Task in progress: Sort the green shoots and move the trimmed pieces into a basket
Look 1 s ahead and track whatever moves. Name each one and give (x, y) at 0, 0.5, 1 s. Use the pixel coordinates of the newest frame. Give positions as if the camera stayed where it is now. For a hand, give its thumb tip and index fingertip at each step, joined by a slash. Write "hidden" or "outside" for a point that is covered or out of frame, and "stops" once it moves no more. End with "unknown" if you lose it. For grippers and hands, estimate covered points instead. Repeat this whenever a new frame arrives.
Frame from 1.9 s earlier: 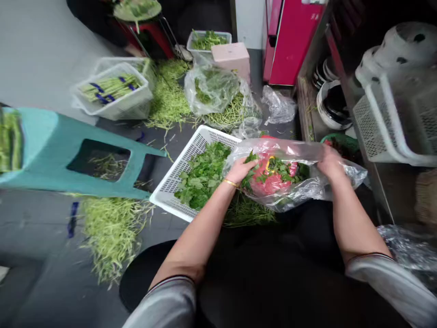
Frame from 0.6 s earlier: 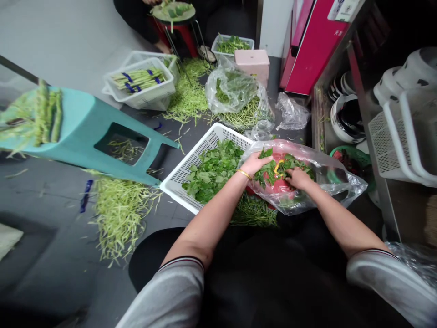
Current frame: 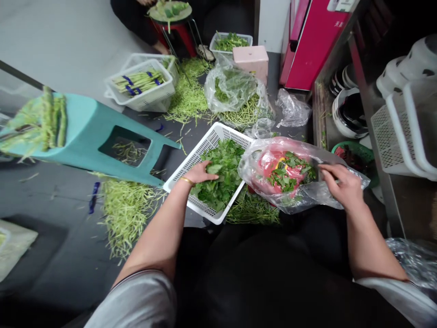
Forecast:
clear plastic bag: (297, 174) (298, 172) (223, 151)
left hand: (221, 177)/(216, 166) (252, 154)/(250, 155) (165, 163)/(168, 150)
right hand: (326, 170)/(320, 165) (358, 164)/(356, 160) (244, 151)/(239, 141)

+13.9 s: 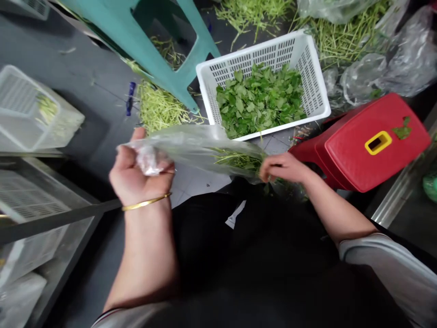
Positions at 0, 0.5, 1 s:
right hand: (263, 168)/(261, 167) (284, 169)/(295, 166) (276, 178)/(277, 174)

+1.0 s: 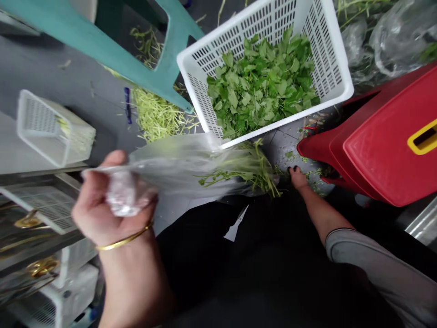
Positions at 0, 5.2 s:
clear plastic bag: (188, 169) (200, 157)
bunch of green stems: (246, 170) (235, 170)
left hand: (63, 170)/(114, 160) (132, 165)/(158, 142)
right hand: (284, 176)/(286, 171) (254, 176)/(251, 171)

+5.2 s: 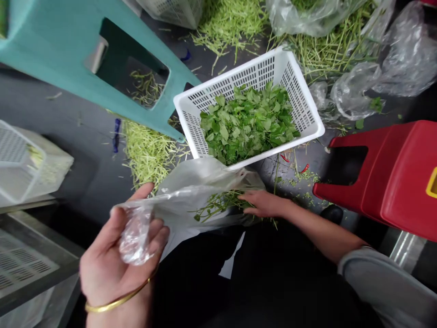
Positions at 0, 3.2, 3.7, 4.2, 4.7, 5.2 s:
clear plastic bag: (191, 196) (181, 278) (193, 261) (223, 242) (259, 246) (238, 238)
bunch of green stems: (225, 202) (204, 304) (220, 283) (253, 258) (282, 261) (262, 254)
left hand: (118, 214)/(149, 188) (97, 204)/(142, 202) (135, 198)/(159, 197) (166, 196)/(181, 201) (237, 181)/(253, 191) (190, 178)/(216, 166)
right hand: (244, 205)/(241, 199) (258, 216)/(271, 216) (262, 180)/(271, 177) unknown

